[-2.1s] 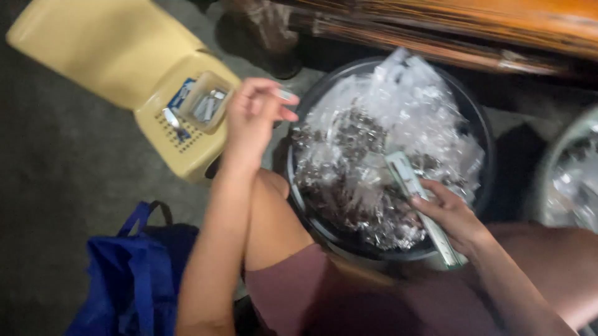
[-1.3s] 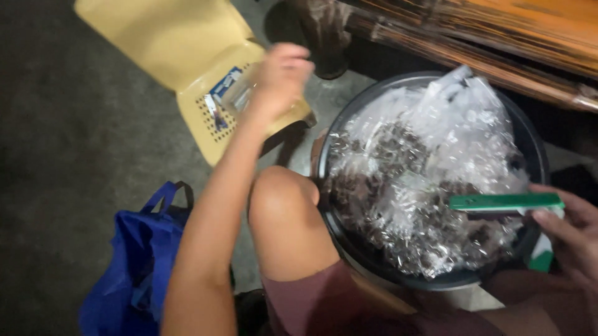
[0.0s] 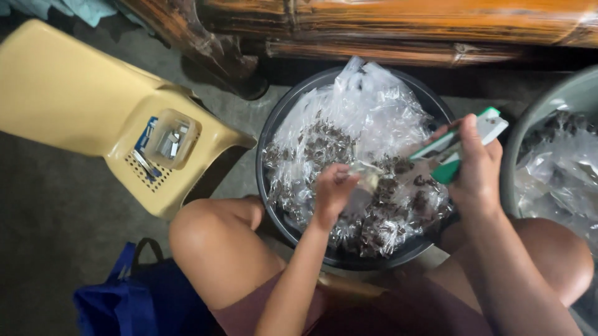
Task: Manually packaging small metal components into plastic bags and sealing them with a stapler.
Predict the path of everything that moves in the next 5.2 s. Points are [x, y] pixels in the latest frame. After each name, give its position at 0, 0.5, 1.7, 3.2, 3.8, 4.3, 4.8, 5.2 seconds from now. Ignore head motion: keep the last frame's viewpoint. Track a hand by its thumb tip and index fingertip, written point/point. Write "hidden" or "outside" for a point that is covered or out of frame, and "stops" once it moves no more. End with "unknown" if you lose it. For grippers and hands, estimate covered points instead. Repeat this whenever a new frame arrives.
green and white stapler: [458, 142] [427, 147] [421, 169] hidden hidden [454, 139] [481, 113] [494, 108]
labelled bundle of filled plastic bags: [365, 180] [400, 194] [395, 177] hidden hidden hidden hidden hidden
left hand: [360, 175]/[357, 169] [404, 188]/[394, 184] [380, 170]/[381, 159] [351, 192]/[359, 172] [320, 88]/[321, 80] outside outside [417, 114]/[427, 105]
right hand: [472, 121]/[459, 126] [429, 112]/[426, 139] [405, 184]/[422, 158] unknown

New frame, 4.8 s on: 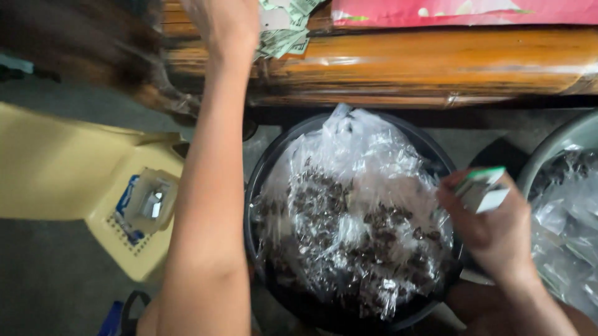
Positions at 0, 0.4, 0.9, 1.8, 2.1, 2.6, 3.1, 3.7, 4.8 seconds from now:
green and white stapler: [480, 189] [496, 185] [530, 177] [541, 185] [575, 191] [524, 196] [555, 205] [553, 226] [514, 191]
pale green paper label: hidden [427, 192] [458, 169] [465, 181] [474, 178] [442, 183] [456, 181] [443, 213] [450, 230]
clear plastic bag of dark pieces: hidden hidden hidden [293, 192] [419, 92] [431, 101] [466, 226] [446, 248] [460, 255]
left hand: outside [407, 193]/[418, 181] [346, 202]/[343, 199] [339, 225]/[249, 207] [398, 142]/[398, 114] [390, 149]/[398, 126] [479, 265]/[444, 215] [479, 272]/[495, 234] [465, 229]/[456, 229]
right hand: [443, 198]/[455, 183] [457, 193]/[465, 179] [490, 187]/[506, 173] [498, 194]/[524, 177] [520, 191]/[544, 183] [473, 196]/[497, 190] [488, 192]/[519, 191] [486, 232]/[513, 220] [539, 165]/[503, 184]

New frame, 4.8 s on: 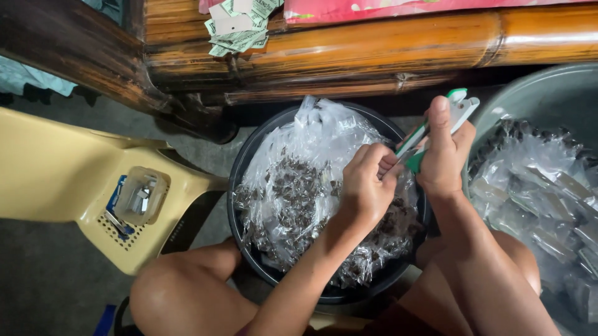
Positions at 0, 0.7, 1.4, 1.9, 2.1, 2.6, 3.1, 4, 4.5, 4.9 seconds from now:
green and white stapler: [435, 129] [483, 113] [493, 137] [429, 136] [409, 145] [454, 157] [460, 165] [426, 152] [454, 146] [478, 185]
pale green paper label: [392, 168] [371, 156] [431, 136] [387, 147] [373, 157] [377, 162] [384, 169] [386, 184] [398, 144] [437, 174]
clear plastic bag of dark pieces: [402, 187] [376, 183] [408, 147] [390, 161] [375, 175] [376, 194] [379, 209] [389, 213] [381, 168] [401, 168]
clear plastic bag of dark pieces: hidden hidden hidden [336, 117] [338, 126] [363, 161] [379, 209] hidden hidden hidden
left hand: [404, 167]/[395, 164] [375, 164]/[373, 147] [333, 146]/[326, 151] [335, 143]/[335, 147] [337, 139]/[334, 139] [360, 194]/[335, 155] [370, 191]/[376, 178] [377, 189]/[374, 184] [361, 146]/[368, 133] [311, 125]/[297, 123]
right hand: [446, 102]/[428, 126] [465, 104]/[465, 106] [454, 139]/[478, 123] [409, 147]/[426, 133] [394, 157]/[407, 143] [412, 168]/[431, 152] [418, 175]/[431, 164] [426, 135]/[425, 148] [424, 162]/[436, 143] [449, 175]/[451, 171]

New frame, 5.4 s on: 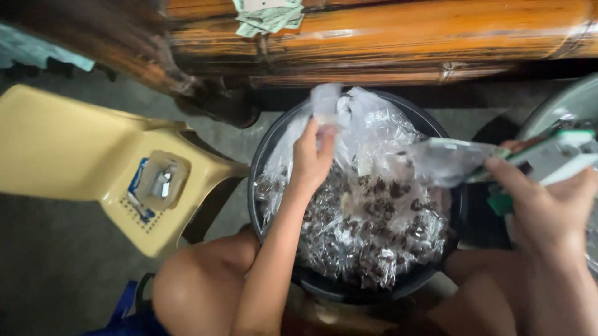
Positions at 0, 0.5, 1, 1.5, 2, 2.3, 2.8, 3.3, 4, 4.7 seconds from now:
green and white stapler: [547, 161] [551, 158] [552, 152] [491, 185] [518, 219] [529, 227] [571, 205] [499, 167] [490, 179] [433, 213]
pale green paper label: [462, 148] [476, 135] [478, 128] [418, 177] [441, 204] [435, 206] [427, 209] [425, 209] [414, 202] [401, 190]
clear plastic bag of dark pieces: [439, 165] [446, 158] [450, 150] [414, 201] [438, 234] [455, 253] [436, 248] [435, 247] [414, 237] [405, 219]
clear plastic bag of dark pieces: hidden [365, 166] [358, 159] [399, 129] [435, 211] [452, 247] hidden hidden hidden hidden
left hand: [331, 135]/[334, 127] [351, 179]/[346, 167] [344, 172]/[348, 171] [379, 165]/[372, 160] [439, 243]/[434, 200] [447, 248]/[467, 256] [421, 218]/[424, 205] [430, 215]/[422, 205] [409, 208]/[404, 203] [398, 215]/[387, 170]
right hand: [500, 165]/[519, 150] [510, 156]/[533, 144] [511, 154]/[532, 142] [453, 190]/[467, 182] [456, 221]/[486, 207] [462, 240]/[490, 216] [519, 190]/[530, 183] [492, 138]/[481, 169] [491, 153]/[481, 165] [415, 217]/[428, 196]

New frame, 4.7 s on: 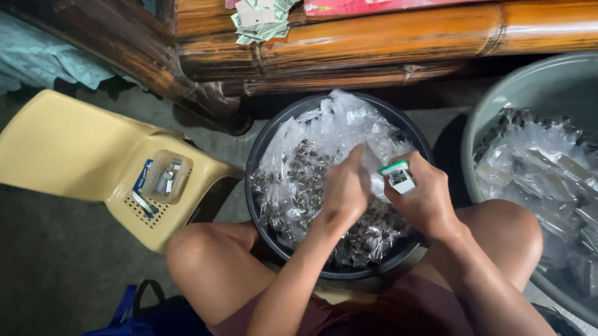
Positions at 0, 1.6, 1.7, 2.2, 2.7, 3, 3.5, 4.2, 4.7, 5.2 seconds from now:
green and white stapler: [398, 177] [396, 182] [397, 182] outside [560, 113] [509, 117] [431, 123] [477, 94] [473, 99] [475, 101]
pale green paper label: [371, 161] [374, 189] [376, 191] hidden hidden hidden hidden hidden hidden hidden
clear plastic bag of dark pieces: [377, 185] [383, 214] [388, 216] [495, 158] outside hidden hidden hidden hidden hidden
pale green paper label: hidden hidden hidden hidden hidden hidden hidden [371, 79] [417, 105] [417, 103]
left hand: [370, 182]/[359, 145] [384, 202]/[390, 167] [391, 205]/[396, 173] [357, 226]/[367, 211] [332, 221]/[341, 209] [300, 141]/[301, 139] [250, 4]/outside [357, 79]/[358, 79] [349, 169]/[336, 160] [343, 156]/[346, 156]
right hand: [384, 183]/[393, 164] [388, 201]/[398, 168] [392, 205]/[396, 170] [577, 124]/outside outside [557, 158]/[570, 150] [400, 140]/[402, 130] [432, 109]/[452, 81] [441, 112]/[451, 100] [444, 113]/[453, 101]

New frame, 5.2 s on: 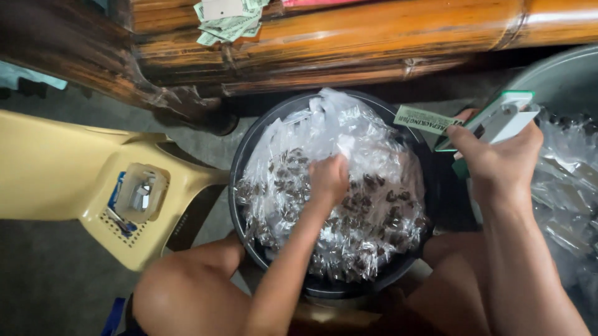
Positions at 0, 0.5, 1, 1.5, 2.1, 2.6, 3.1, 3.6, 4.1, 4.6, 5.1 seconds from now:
green and white stapler: [497, 121] [467, 163] [492, 184] [458, 152] [520, 136] [542, 150] [442, 147] [487, 168] [489, 171] [432, 143] [532, 116]
pale green paper label: [426, 121] [404, 161] [426, 188] [399, 204] [431, 135] [468, 132] [405, 158] [413, 167] [415, 169] [403, 195] [414, 132]
clear plastic bag of dark pieces: [344, 149] [401, 160] [405, 212] [412, 225] [424, 163] [438, 148] [407, 173] [402, 190] [410, 205] [408, 210] [404, 159]
clear plastic bag of dark pieces: hidden hidden hidden hidden hidden hidden [375, 148] [392, 181] [410, 205] hidden hidden
left hand: [341, 170]/[345, 170] [398, 196]/[398, 180] [406, 218]/[418, 201] [414, 198]/[406, 195] [440, 145]/[450, 126] [365, 147]/[351, 144] [369, 149]/[362, 155] [414, 200]/[390, 155] [392, 191]/[400, 182] [407, 185]/[396, 183] [400, 142]/[404, 128]
right hand: [459, 134]/[469, 120] [428, 177]/[439, 163] [437, 203]/[455, 190] [460, 131]/[446, 152] [472, 146]/[490, 125] [504, 149]/[540, 130] [427, 160]/[442, 145] [439, 178]/[465, 164] [443, 180]/[464, 173] [419, 121]/[419, 150] [487, 120]/[498, 109]

